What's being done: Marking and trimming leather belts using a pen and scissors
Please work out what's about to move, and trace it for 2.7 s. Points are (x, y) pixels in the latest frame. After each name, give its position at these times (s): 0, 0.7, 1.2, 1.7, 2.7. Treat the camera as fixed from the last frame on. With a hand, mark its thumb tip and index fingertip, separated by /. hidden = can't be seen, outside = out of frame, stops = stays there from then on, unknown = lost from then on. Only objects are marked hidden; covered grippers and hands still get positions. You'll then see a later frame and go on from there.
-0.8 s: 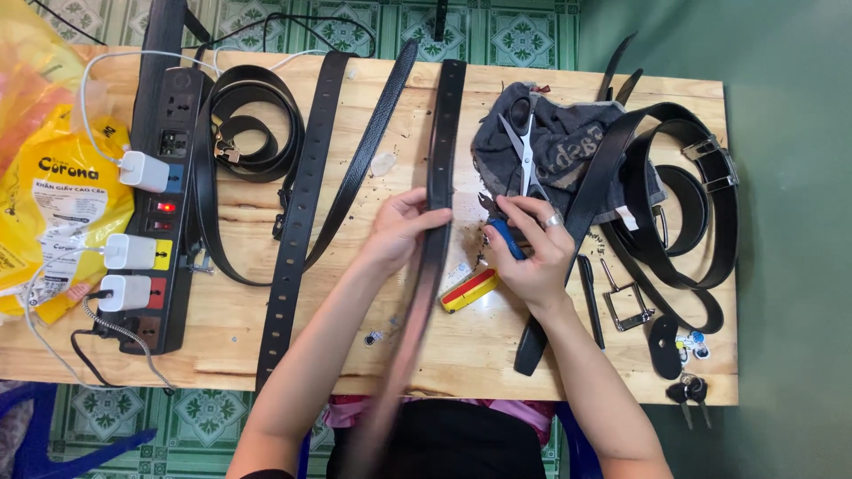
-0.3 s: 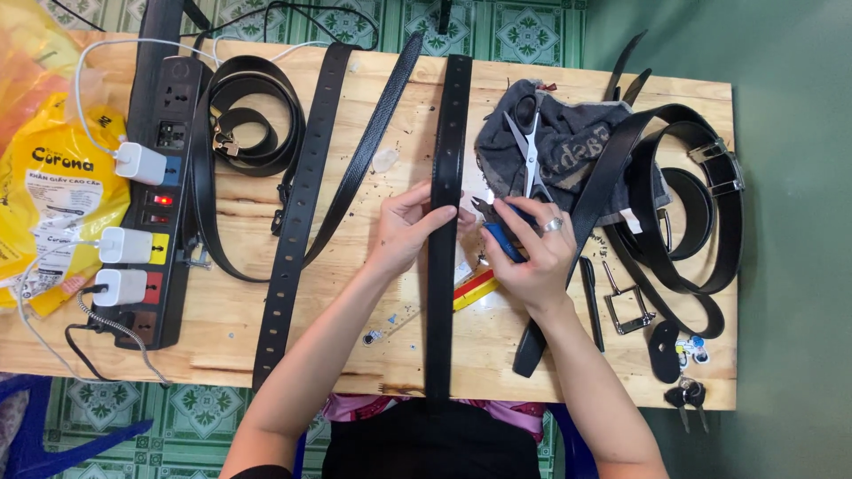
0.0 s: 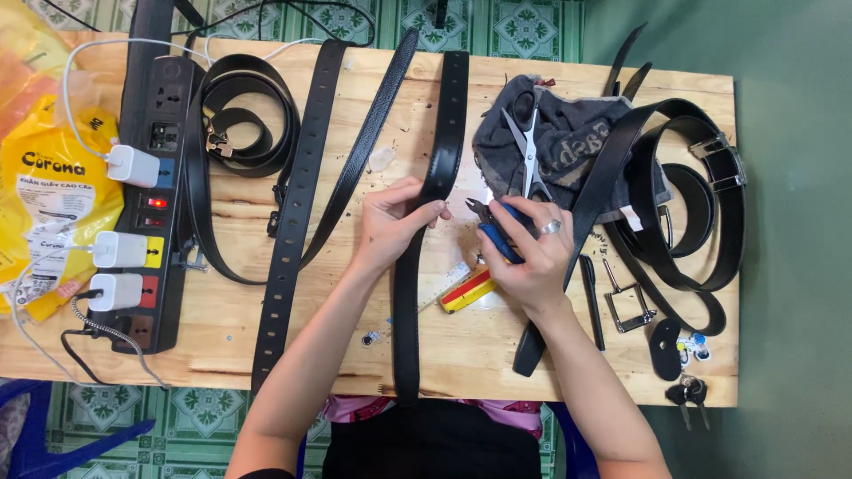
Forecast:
left hand: (444, 205)/(442, 186) (457, 212)/(460, 191) (451, 212)/(455, 190) (452, 210)/(456, 190) (454, 212)/(460, 198)

